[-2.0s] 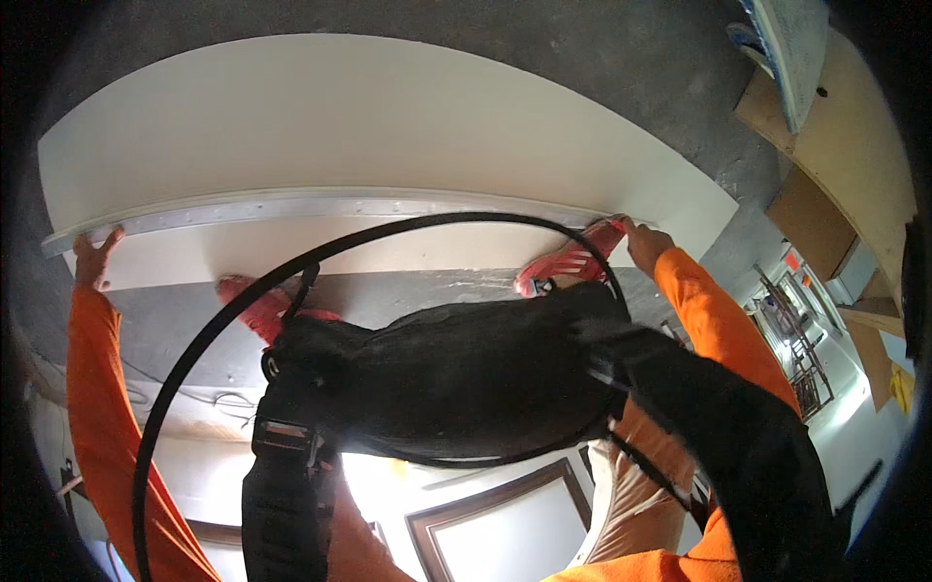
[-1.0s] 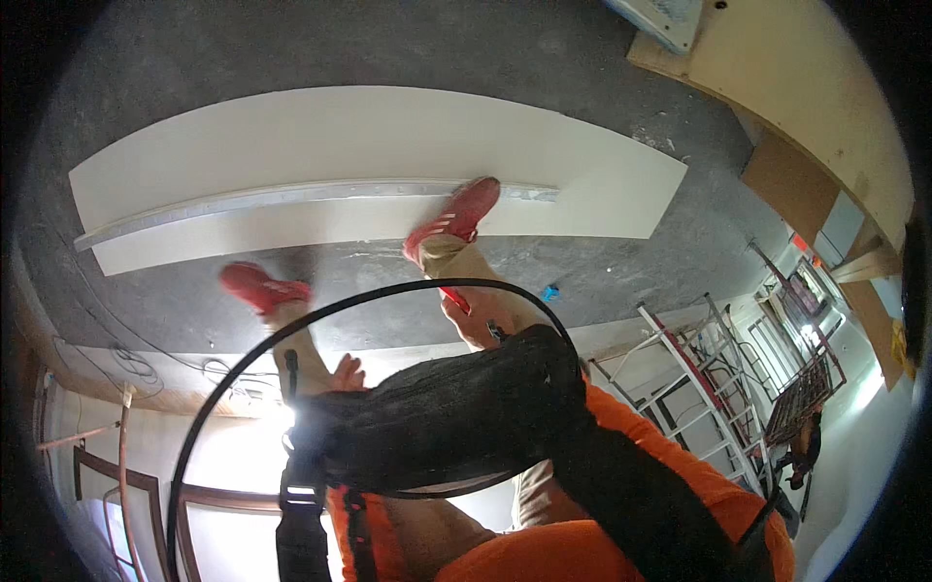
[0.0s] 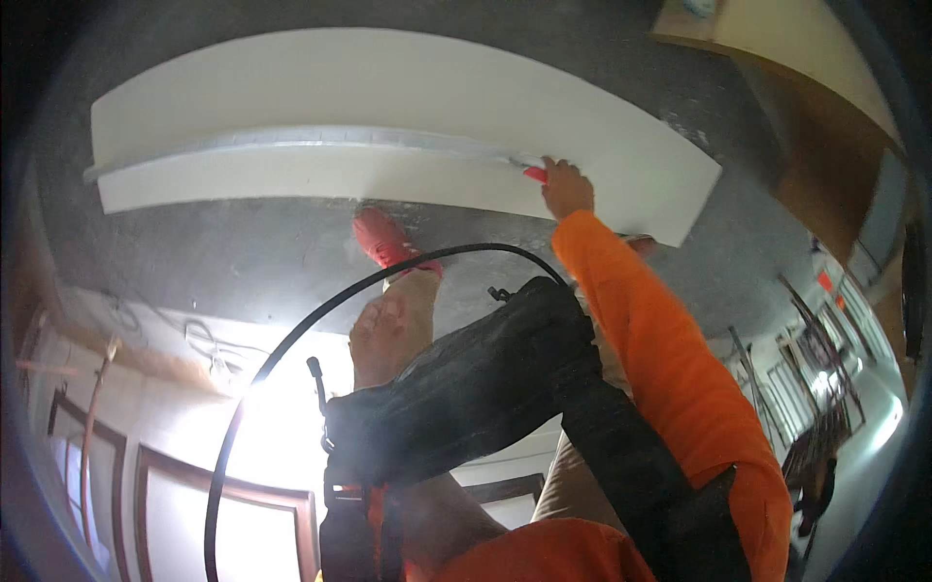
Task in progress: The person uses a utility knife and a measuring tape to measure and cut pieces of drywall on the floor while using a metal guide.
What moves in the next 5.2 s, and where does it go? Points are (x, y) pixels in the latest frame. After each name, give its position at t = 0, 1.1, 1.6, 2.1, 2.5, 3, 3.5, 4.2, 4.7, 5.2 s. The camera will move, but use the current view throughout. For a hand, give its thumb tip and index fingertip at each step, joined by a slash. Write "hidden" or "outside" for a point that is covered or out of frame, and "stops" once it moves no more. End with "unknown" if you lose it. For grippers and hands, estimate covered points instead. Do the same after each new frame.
long metal straightedge: (320, 135) (471, 152) (485, 162) (502, 160) (504, 161) (506, 166) (502, 164) (505, 164) (524, 169) (521, 172)
red utility knife: (534, 173) (621, 194) (637, 201) (643, 201) (645, 206) (645, 207) (643, 206) (641, 205) (643, 201) (651, 209)
left hand: (395, 309)/(398, 302) (370, 146)/(361, 164) (437, 138)/(424, 146) (420, 133)/(404, 153) (425, 138)/(408, 157) (430, 141)/(417, 155) (421, 142)/(413, 155) (424, 137)/(415, 153) (413, 142)/(397, 143) (442, 140)/(424, 151)
right hand: (546, 185)/(549, 160) (623, 193)/(630, 171) (645, 207)/(647, 187) (649, 207)/(653, 185) (651, 209)/(654, 191) (650, 209)/(654, 191) (650, 209)/(653, 190) (649, 208)/(651, 190) (649, 203)/(653, 188) (656, 213)/(660, 194)

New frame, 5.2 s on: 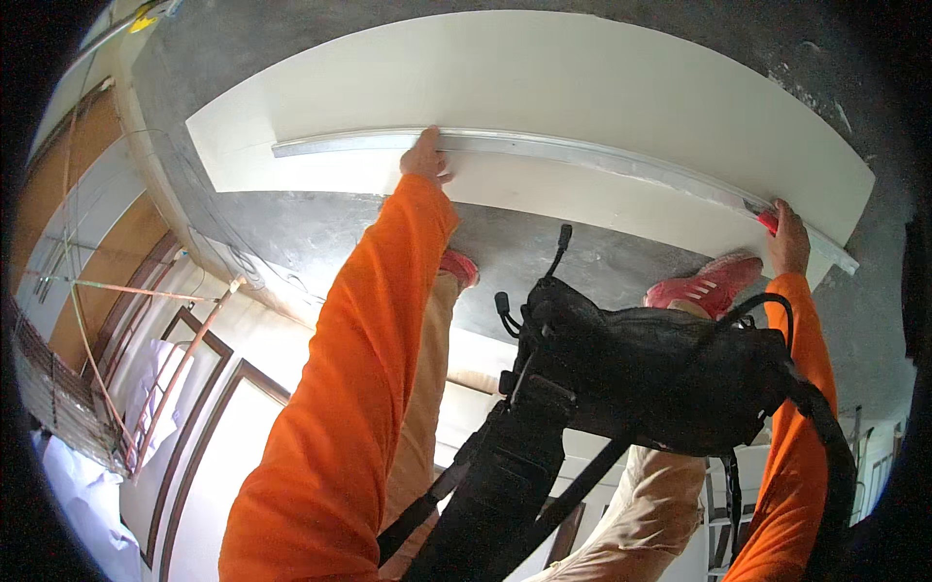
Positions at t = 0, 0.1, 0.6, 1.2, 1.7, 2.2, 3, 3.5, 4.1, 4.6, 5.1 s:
long metal straightedge: (575, 153) (569, 152) (558, 143) (628, 159) (643, 163) (641, 164) (654, 178) (655, 161) stops
red utility knife: (766, 220) (765, 220) (763, 213) (742, 202) (744, 205) (805, 237) (801, 248) (808, 230) stops
left hand: (437, 126)/(435, 137) (433, 125)/(431, 136) (424, 128)/(416, 127) (424, 137)/(383, 145) (440, 134)/(384, 145) (417, 139)/(394, 138) (417, 129)/(387, 137) (401, 125)/(376, 132) (419, 130)/(386, 136) stops
right hand: (773, 226)/(779, 197) (772, 229)/(780, 199) (770, 216)/(776, 190) (761, 208)/(761, 191) (762, 218)/(764, 196) (798, 213)/(783, 230) (785, 231)/(779, 253) (795, 209)/(790, 233) stops

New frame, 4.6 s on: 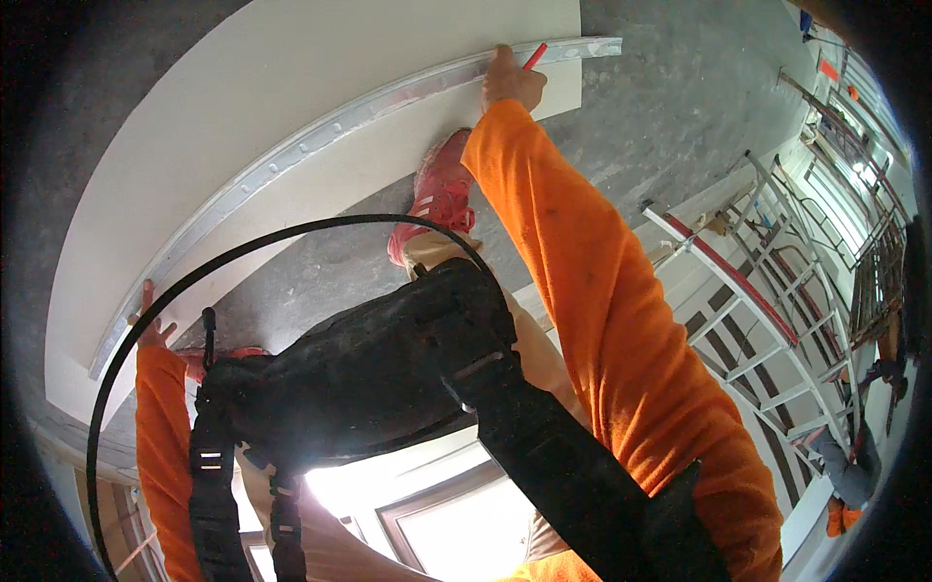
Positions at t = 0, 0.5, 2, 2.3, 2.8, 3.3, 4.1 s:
long metal straightedge: (320, 138) (318, 139) (319, 140) (314, 140) (317, 140) (315, 143) (193, 229)
red utility knife: (536, 55) (536, 54) (541, 67) (532, 65) (534, 66) (538, 62) (323, 103)
left hand: (151, 289)/(142, 304) (150, 284)/(143, 305) (142, 287)/(147, 287) (137, 298)/(140, 301) (150, 287)/(140, 310) (149, 280)/(152, 294) (171, 249)/(143, 304)
right hand: (503, 52)/(523, 78) (499, 48)/(523, 76) (502, 49)/(521, 75) (495, 53)/(515, 76) (495, 48)/(514, 77) (499, 48)/(522, 77) (332, 143)/(327, 97)

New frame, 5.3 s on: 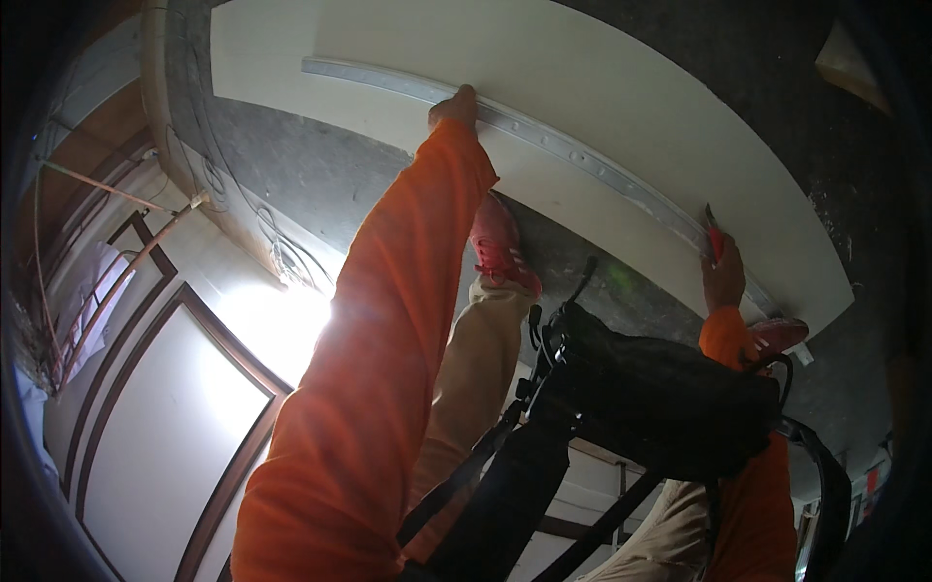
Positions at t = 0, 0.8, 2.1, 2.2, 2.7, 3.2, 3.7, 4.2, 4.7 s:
long metal straightedge: (590, 160) (592, 163) (593, 166) (590, 165) (595, 167) (579, 164) (593, 166) (529, 132) (476, 107)
red utility knife: (714, 237) (712, 237) (711, 240) (712, 240) (712, 240) (700, 230) (711, 241) (530, 117) (487, 98)
left hand: (466, 95)/(460, 114) (466, 93)/(449, 114) (488, 111)/(461, 110) (487, 115)/(459, 107) (481, 97)/(460, 119) (457, 107)/(416, 112) (493, 123)/(410, 95) (508, 131)/(428, 91) (500, 129)/(426, 94)
right hand: (707, 256)/(721, 233) (706, 257)/(719, 236) (705, 255)/(719, 234) (703, 257)/(719, 235) (704, 257)/(720, 233) (694, 248)/(708, 224) (703, 253)/(713, 236) (543, 136)/(552, 126) (499, 114)/(509, 106)

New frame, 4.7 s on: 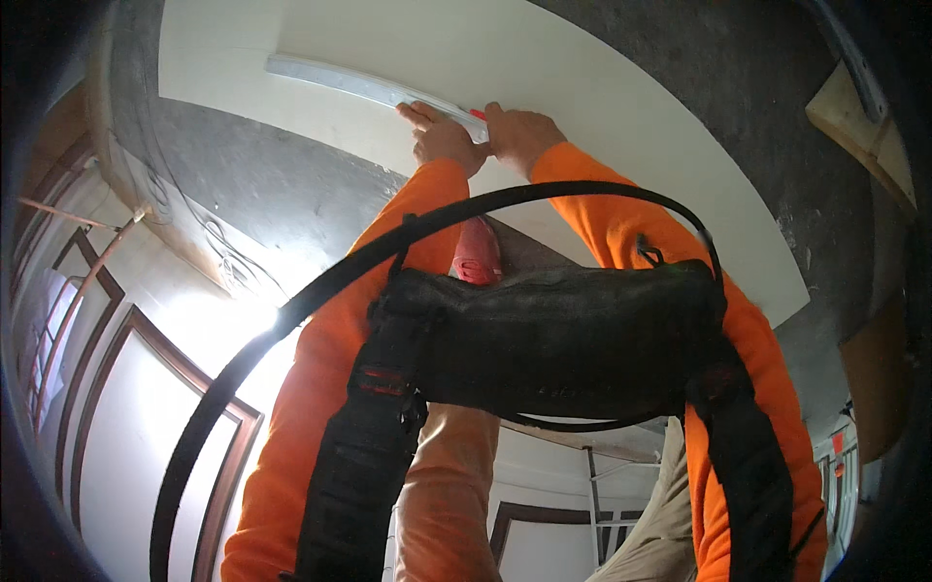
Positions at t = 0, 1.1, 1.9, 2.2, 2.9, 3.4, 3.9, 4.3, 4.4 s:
long metal straightedge: (463, 122) (545, 184) (586, 212) (585, 212) (579, 217) (586, 217) (569, 224) (583, 231) (575, 225)
red utility knife: (479, 115) (703, 275) (694, 267) (696, 272) (719, 299) (747, 326) (771, 366) (741, 344) (734, 336)
left hand: (488, 147)/(408, 104) (465, 139)/(387, 101) (618, 223)/(546, 176) (611, 220)/(552, 172) (580, 221)/(549, 166) (576, 222)/(525, 157) (524, 208)/(534, 168) (529, 219)/(530, 159) (515, 226)/(530, 169)
right hand: (492, 134)/(501, 124) (709, 291)/(709, 282) (702, 284)/(702, 274) (704, 285)/(704, 279) (726, 314)/(728, 302) (754, 336)/(753, 329) (765, 370)/(766, 372) (748, 332)/(749, 335) (742, 327)/(744, 330)

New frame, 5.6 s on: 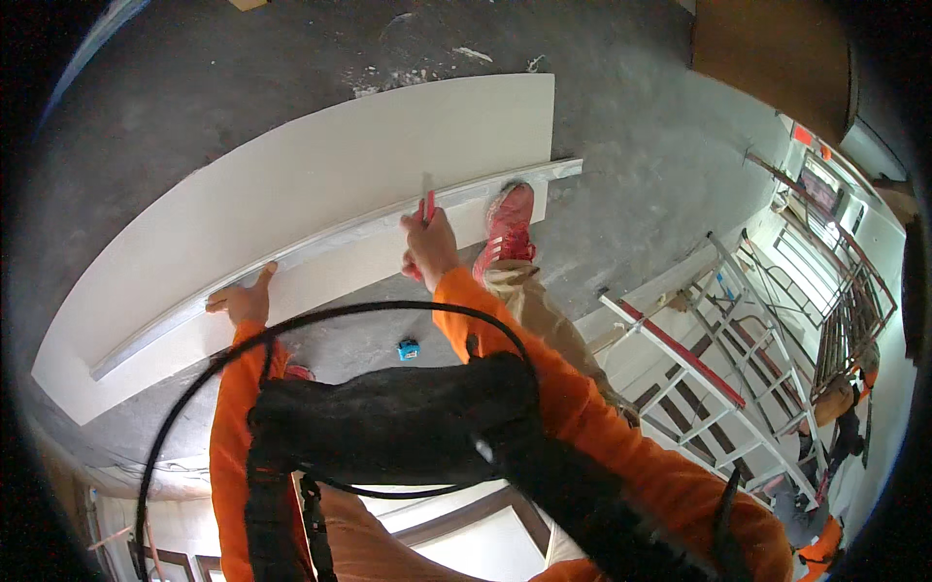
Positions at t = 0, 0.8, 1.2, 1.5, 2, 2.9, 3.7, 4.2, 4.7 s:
long metal straightedge: (332, 237) (239, 207) (172, 146) (78, 266) stops
red utility knife: (428, 207) (367, 154) (340, 48) (274, 146) (275, 98) (229, 98) (304, 466) (344, 443) (308, 348)
long white sheet with brown back: (294, 218) (294, 218) (294, 218) (294, 218) (294, 218) (218, 206) (272, 333) (270, 271) (246, 240)
left hand: (274, 269)/(210, 298) (174, 206)/(178, 207) (177, 166)/(182, 151) (310, 423)/(313, 400) (316, 408)/(304, 382) (307, 408)/(300, 380) (166, 462)/(161, 445) (168, 457)/(166, 439) (181, 394)/(182, 375)
right hand: (408, 219)/(414, 224) (391, 148)/(387, 130) (353, 62)/(348, 31) (298, 136)/(264, 113) (283, 108)/(289, 88) (235, 114)/(251, 96) (306, 458)/(286, 446) (348, 433)/(325, 424) (315, 347)/(291, 327)

